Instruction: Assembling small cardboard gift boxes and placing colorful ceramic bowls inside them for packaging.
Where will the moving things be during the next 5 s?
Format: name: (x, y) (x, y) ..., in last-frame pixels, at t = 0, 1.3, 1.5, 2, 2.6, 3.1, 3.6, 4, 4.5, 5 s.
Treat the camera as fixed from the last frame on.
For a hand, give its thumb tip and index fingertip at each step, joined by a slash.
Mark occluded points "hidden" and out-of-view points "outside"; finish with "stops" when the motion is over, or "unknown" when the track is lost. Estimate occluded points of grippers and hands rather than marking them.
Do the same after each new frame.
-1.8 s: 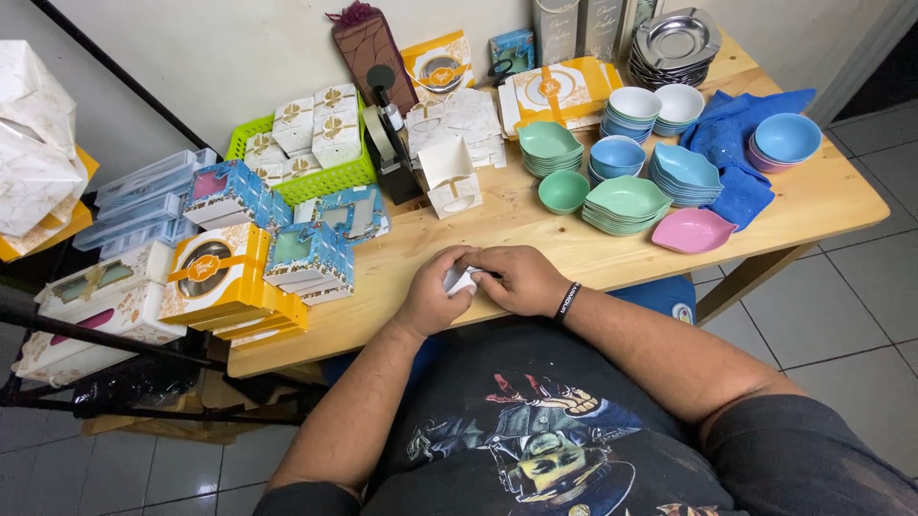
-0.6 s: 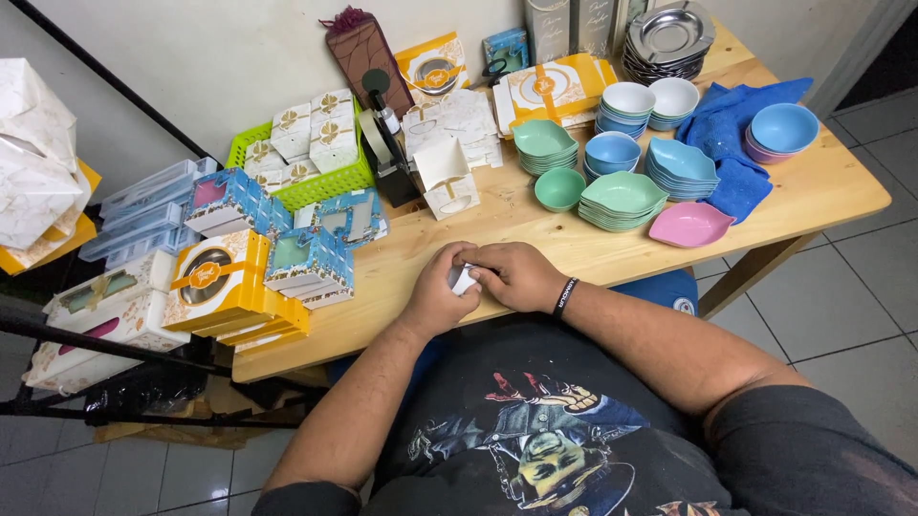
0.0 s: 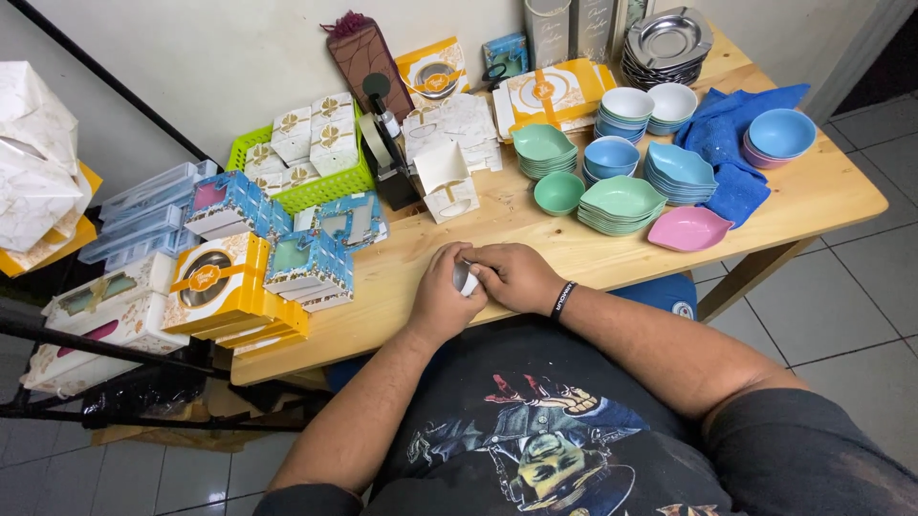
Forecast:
left hand: (475, 287)/(467, 244) (474, 288)/(466, 245) (473, 287)/(465, 244) (471, 285)/(462, 243) (474, 288)/(466, 246) (476, 291)/(472, 250) (472, 288)/(467, 244) (475, 293)/(466, 248) (469, 285)/(460, 254) (468, 275)/(461, 267)

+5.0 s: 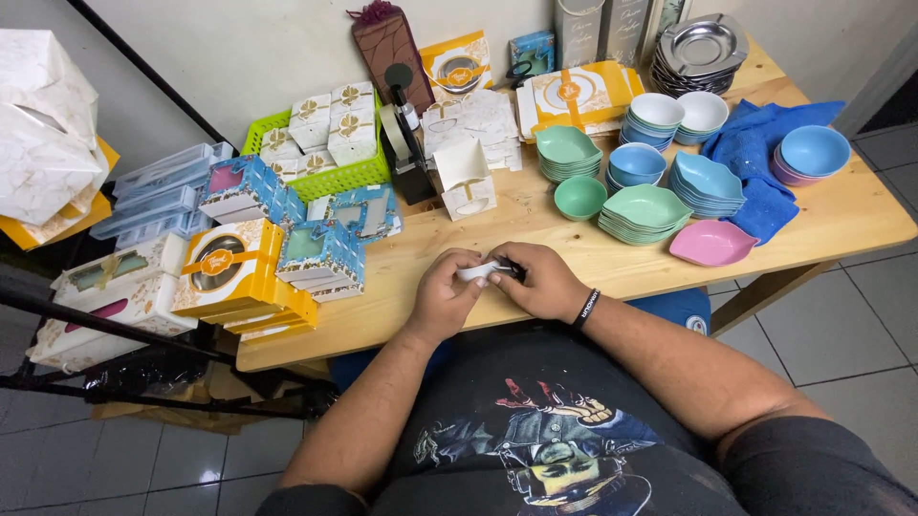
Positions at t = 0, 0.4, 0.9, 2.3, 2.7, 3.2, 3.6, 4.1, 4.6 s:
left hand: (482, 277)/(475, 268) (488, 279)/(481, 274) (482, 272)/(475, 262) (491, 284)/(469, 238) (491, 285)/(471, 242) stops

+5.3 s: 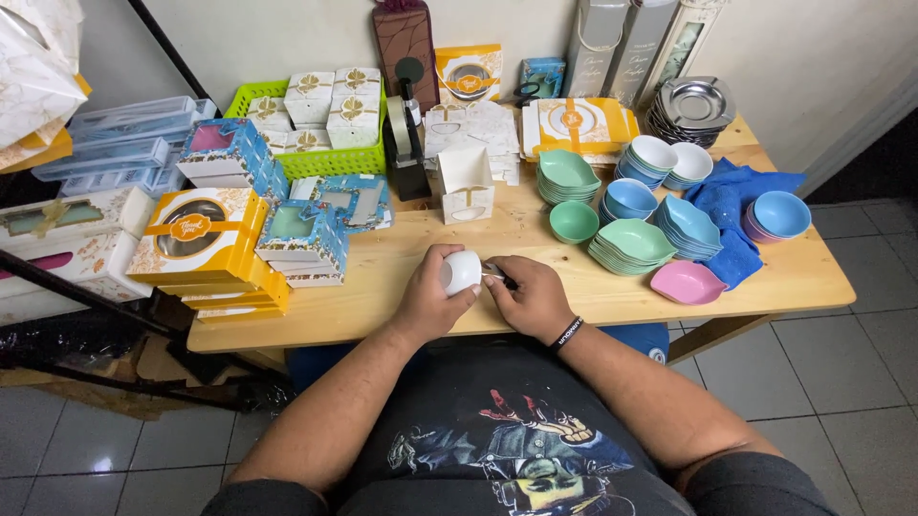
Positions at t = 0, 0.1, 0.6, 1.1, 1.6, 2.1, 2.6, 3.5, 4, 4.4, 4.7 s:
small white bowl: (460, 271) (466, 281) (463, 275) (462, 276) (464, 277) (466, 279) (477, 292) (467, 280) stops
small black-handled cutter: (502, 278) (518, 256) (504, 281) (502, 281) (509, 270) (505, 282) (513, 254) (505, 285) (509, 274) (508, 282) (508, 282)
left hand: (475, 288)/(458, 247) (480, 300)/(467, 256) (477, 293)/(459, 250) (477, 292)/(460, 251) (479, 294)/(463, 254) (480, 296)/(464, 253) (487, 309)/(482, 265) (481, 299)/(469, 258) (479, 296)/(469, 259) (485, 298)/(463, 254) (484, 294)/(465, 253)
right hand: (487, 277)/(487, 261) (508, 247)/(502, 238) (489, 281)/(485, 265) (486, 280)/(482, 265) (495, 265)/(491, 257) (489, 282)/(484, 273) (512, 250)/(502, 243) (489, 288)/(486, 275) (495, 271)/(489, 262) (493, 281)/(489, 272) (492, 281)/(486, 270)

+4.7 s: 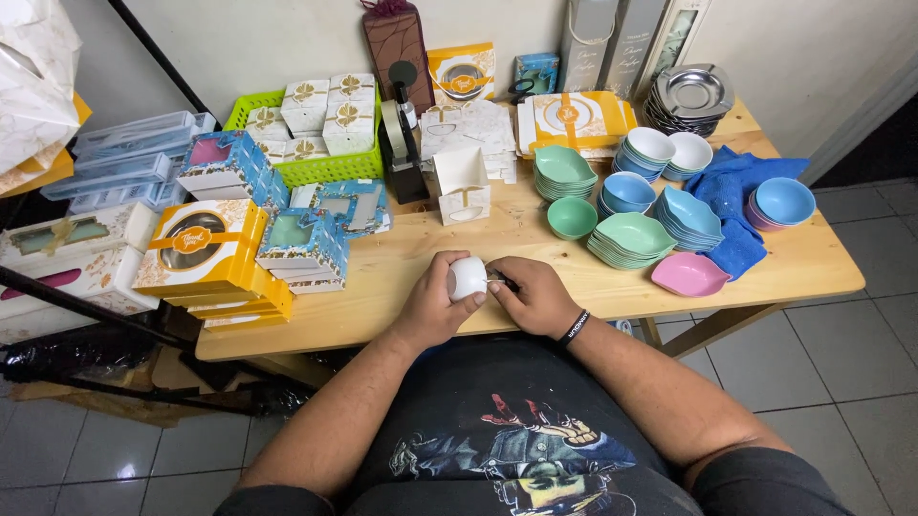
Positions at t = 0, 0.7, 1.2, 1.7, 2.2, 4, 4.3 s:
small white bowl: (468, 278) (465, 276) (465, 278) (468, 279) (466, 278) (477, 265) (478, 262)
right hand: (490, 281)/(485, 270) (489, 277)/(484, 269) (501, 261)/(495, 259) (490, 280)/(485, 274) (488, 280)/(484, 272) (489, 278)/(500, 278) (489, 278)/(501, 278)

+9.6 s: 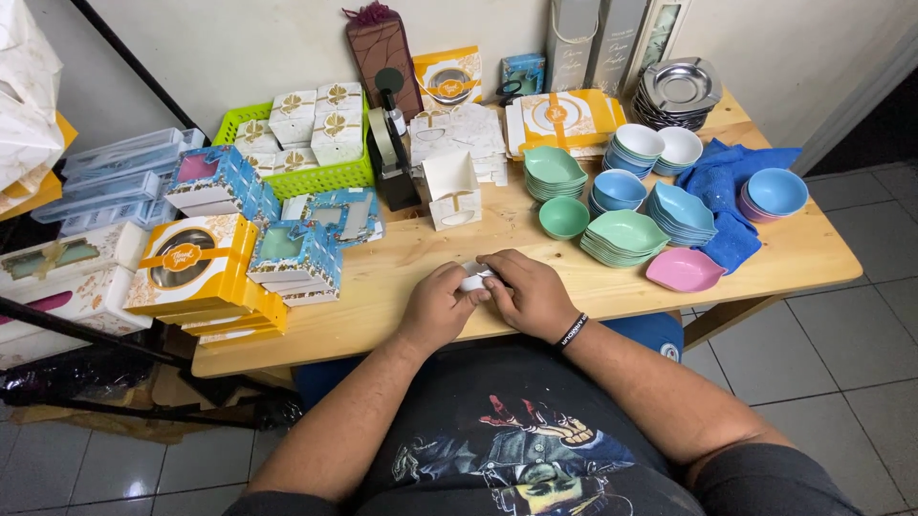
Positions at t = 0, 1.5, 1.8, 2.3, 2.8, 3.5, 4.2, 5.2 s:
left hand: (492, 292)/(465, 289) (480, 284)/(486, 295) (481, 282)/(487, 295) (481, 281)/(492, 287) (478, 283)/(492, 279) (482, 282)/(494, 273) (476, 284)/(488, 284) (478, 284)/(487, 288)

